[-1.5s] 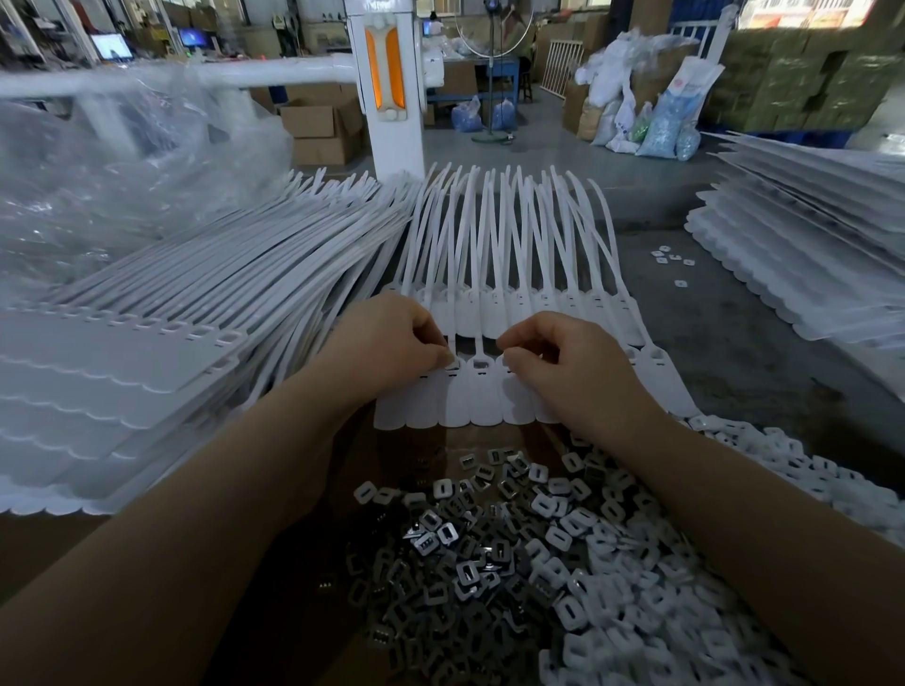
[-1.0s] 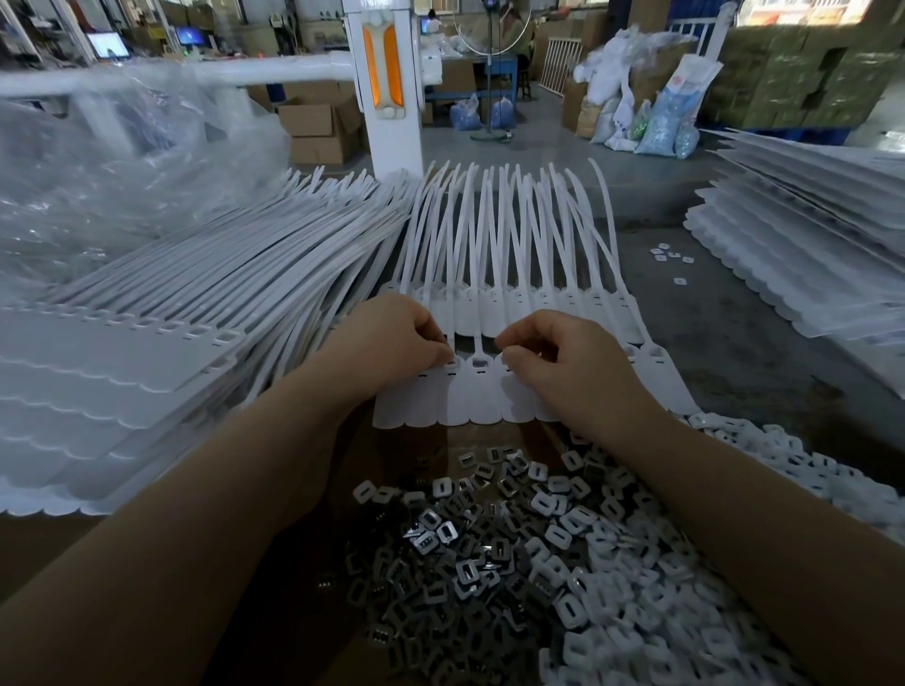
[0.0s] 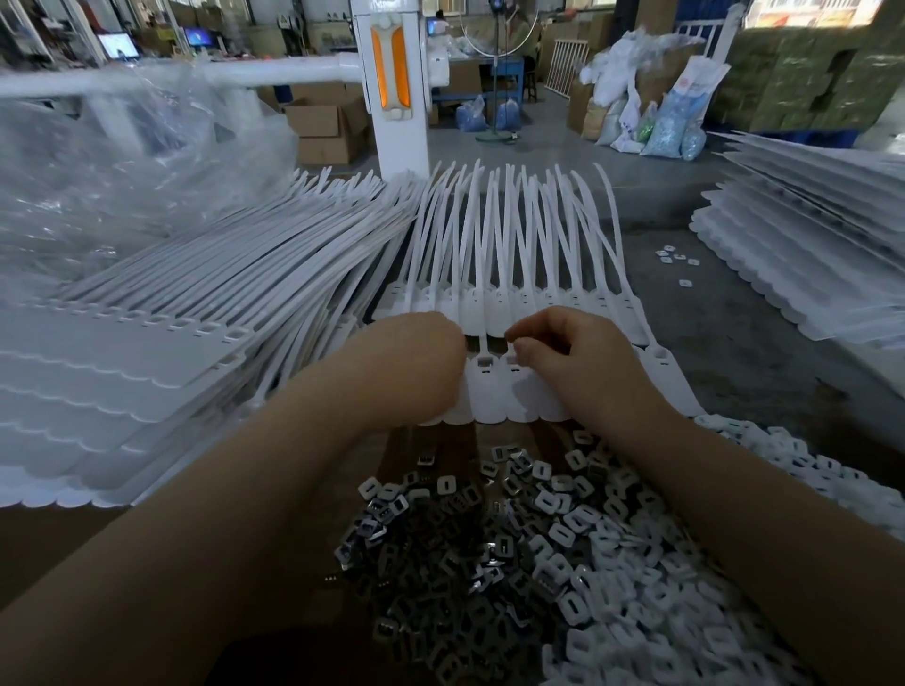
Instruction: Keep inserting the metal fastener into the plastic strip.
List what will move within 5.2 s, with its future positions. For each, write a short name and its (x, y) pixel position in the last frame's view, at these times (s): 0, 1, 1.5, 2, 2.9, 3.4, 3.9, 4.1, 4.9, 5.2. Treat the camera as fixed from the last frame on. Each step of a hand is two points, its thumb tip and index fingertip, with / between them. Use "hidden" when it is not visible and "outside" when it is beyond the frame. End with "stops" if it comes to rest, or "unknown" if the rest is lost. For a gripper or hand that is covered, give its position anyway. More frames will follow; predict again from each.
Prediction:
small white plastic insert: hidden hidden (498, 341) (496, 339) (486, 353) stops
left hand: (440, 372)/(436, 376) (552, 481)/(540, 462) (488, 336)/(490, 341) (490, 335)/(495, 338) (482, 332)/(492, 337) (488, 342)/(492, 341) (489, 346)/(496, 344) (488, 346)/(496, 345) (491, 346)/(492, 347) (479, 343)/(500, 343)

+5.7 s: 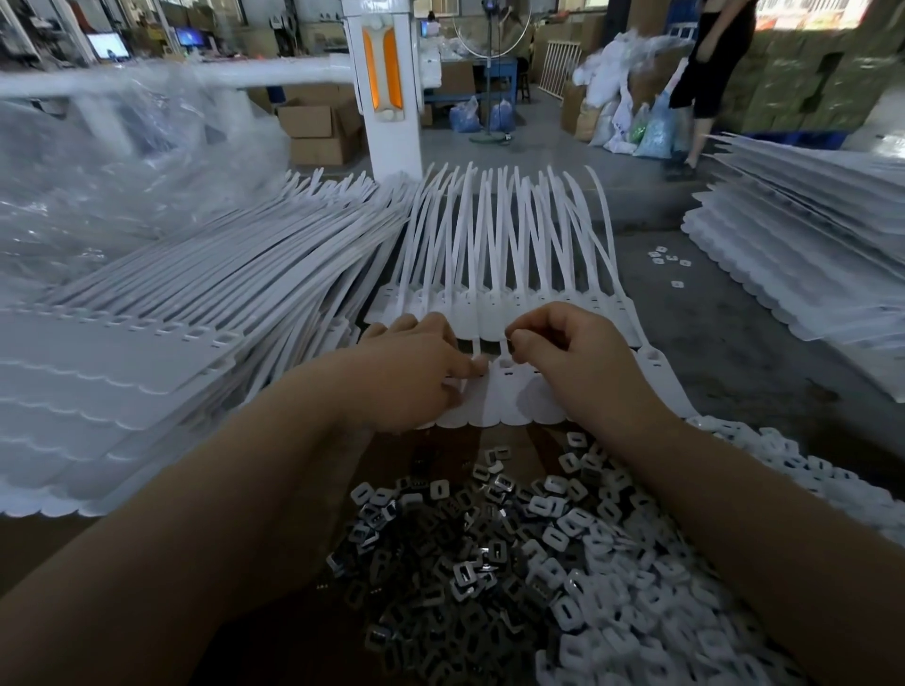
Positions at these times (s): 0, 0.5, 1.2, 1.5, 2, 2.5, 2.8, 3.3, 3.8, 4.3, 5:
small metal fastener: hidden hidden hidden hidden (446, 482) (472, 420) (479, 390) (471, 381) (490, 344) (491, 339) (510, 356)
left hand: (462, 390)/(497, 361) (493, 450)/(496, 436) (461, 421)/(452, 377) (458, 419)/(451, 383) (458, 417)/(449, 383) (461, 437)/(474, 415) (474, 397)/(479, 397) (470, 381)/(474, 391) (479, 359)/(484, 359) (480, 351)/(482, 352) (496, 415)/(490, 350)
right hand: (516, 330)/(506, 330) (545, 309)/(532, 310) (469, 464)/(461, 449) (443, 519)/(422, 489) (445, 472)/(447, 471) (474, 406)/(480, 420) (482, 372)/(483, 382) (473, 389)/(475, 374) (497, 337)/(491, 350) (499, 330)/(494, 334) (502, 339)/(513, 348)

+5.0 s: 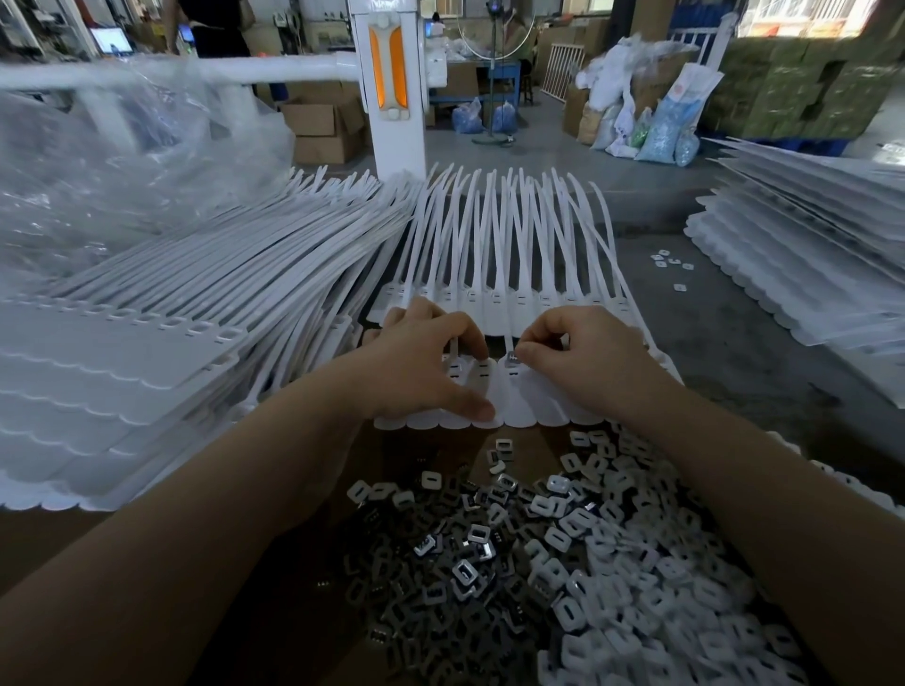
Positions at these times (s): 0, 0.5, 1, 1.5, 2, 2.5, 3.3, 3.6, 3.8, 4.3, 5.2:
white plastic seal strip sheet: (526, 385) (526, 385) (526, 385) (526, 385) (526, 385) (526, 385) (526, 385) (526, 385) (515, 387) stops
small metal fastener: hidden hidden hidden hidden hidden hidden (468, 471) (488, 375) (515, 335) (517, 330) (504, 340)
left hand: (498, 417)/(492, 352) (496, 426)/(493, 363) (494, 428)/(491, 361) (492, 425)/(491, 361) (488, 421)/(489, 357) (482, 412)/(490, 354) (482, 411)/(491, 349) (492, 411)/(488, 350) (496, 388)/(469, 344) (486, 384)/(462, 359) (498, 341)/(495, 351)
right hand: (505, 340)/(516, 349) (508, 346)/(522, 356) (505, 352)/(514, 359) (531, 341)/(510, 341) (479, 475)/(465, 464) (457, 495)/(444, 489) (470, 469)/(462, 460) (489, 381)/(485, 371) (516, 338)/(515, 331) (520, 328)/(519, 319) (517, 326)/(507, 322)

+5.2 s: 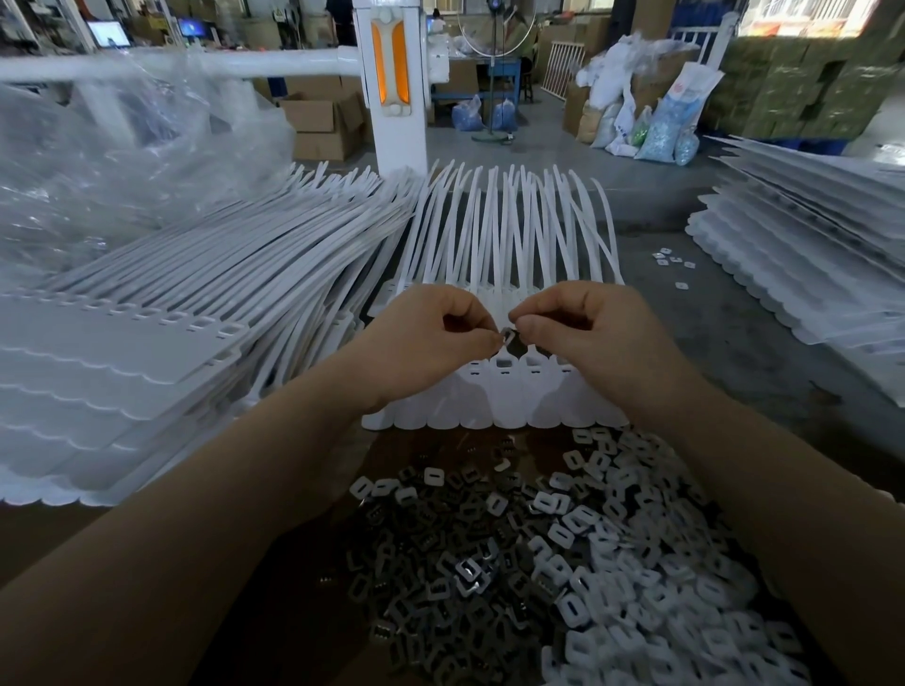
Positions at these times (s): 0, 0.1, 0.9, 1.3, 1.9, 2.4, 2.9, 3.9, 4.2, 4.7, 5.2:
small metal fastener: (508, 334) (506, 337) (515, 336) (533, 354) (532, 365) (533, 365) hidden hidden (537, 360) (537, 360) hidden
small white plastic insert: hidden hidden hidden hidden hidden hidden hidden (505, 338) (512, 322) (530, 331) (538, 360)
left hand: (502, 335)/(499, 345) (500, 336)/(499, 345) (508, 349)/(503, 345) (515, 393)/(495, 358) (514, 394)/(493, 363) (516, 395)/(494, 367) (579, 448)/(593, 440) (498, 335)/(503, 340) (494, 320)/(507, 331) (524, 380)/(501, 344) (524, 397)/(497, 351)
right hand: (521, 321)/(511, 316) (517, 328)/(506, 325) (518, 329)/(521, 337) (525, 341)/(539, 351) (531, 346)/(539, 356) (532, 349)/(539, 358) (538, 325)/(539, 331) (507, 339)/(507, 330) (516, 319)/(522, 326) (532, 319)/(532, 323) (542, 340)/(546, 353)

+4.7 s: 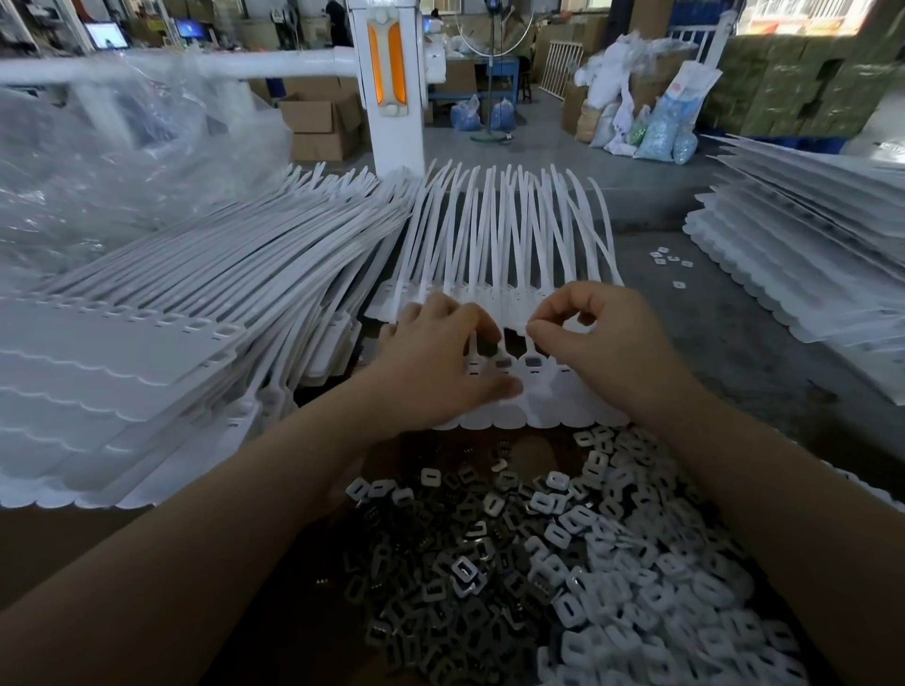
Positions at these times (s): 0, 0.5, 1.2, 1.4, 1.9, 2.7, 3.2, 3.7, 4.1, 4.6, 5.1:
small white plastic insert: (526, 334) (535, 363) stops
small white plastic insert: hidden hidden hidden hidden hidden hidden (564, 480) (517, 346) (513, 347) (649, 295) (648, 314)
left hand: (521, 384)/(497, 347) (521, 400)/(494, 354) (519, 402)/(495, 355) (519, 403)/(495, 355) (525, 395)/(539, 357) (530, 395)/(545, 379) (566, 481)/(572, 468) (505, 349)/(504, 331) (510, 354)/(496, 329) (487, 355)/(489, 350) (479, 345)/(484, 344)
right hand: (529, 321)/(529, 326) (539, 343)/(542, 356) (533, 345)/(540, 354) (528, 349)/(544, 353) (539, 327)/(540, 339) (540, 322)/(536, 330) (538, 325)/(535, 335) (537, 324)/(522, 333) (516, 337)/(517, 341) (664, 281)/(670, 272) (419, 476)/(402, 456)

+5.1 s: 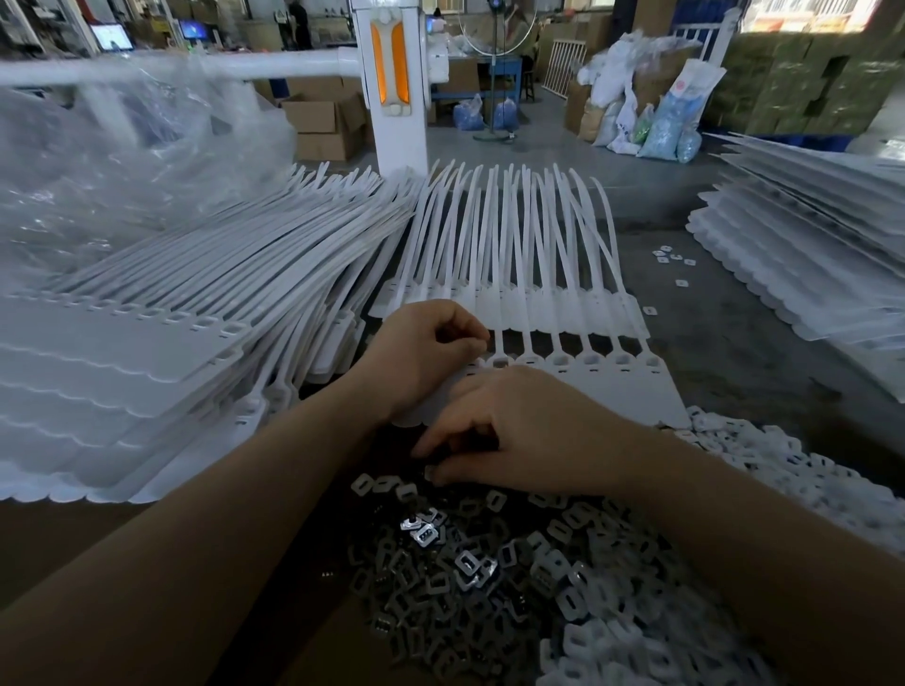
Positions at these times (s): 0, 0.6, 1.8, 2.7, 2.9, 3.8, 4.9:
white plastic seal strip sheet: (526, 364) (526, 364) (526, 364) (526, 364) (526, 364) (526, 364) (505, 403)
small white plastic insert: (431, 474) (486, 346) (499, 360) hidden hidden hidden hidden
left hand: (481, 342)/(487, 340) (483, 328)/(489, 326) (516, 399)/(490, 353) (518, 387)/(499, 373) (521, 384)/(506, 370) (497, 368)/(507, 364) (477, 348)/(484, 343)
right hand: (422, 470)/(405, 451) (489, 341)/(482, 334) (498, 351)/(491, 352) (528, 327)/(512, 323) (524, 328)/(507, 327) (450, 523)/(421, 491) (476, 378)/(475, 362)

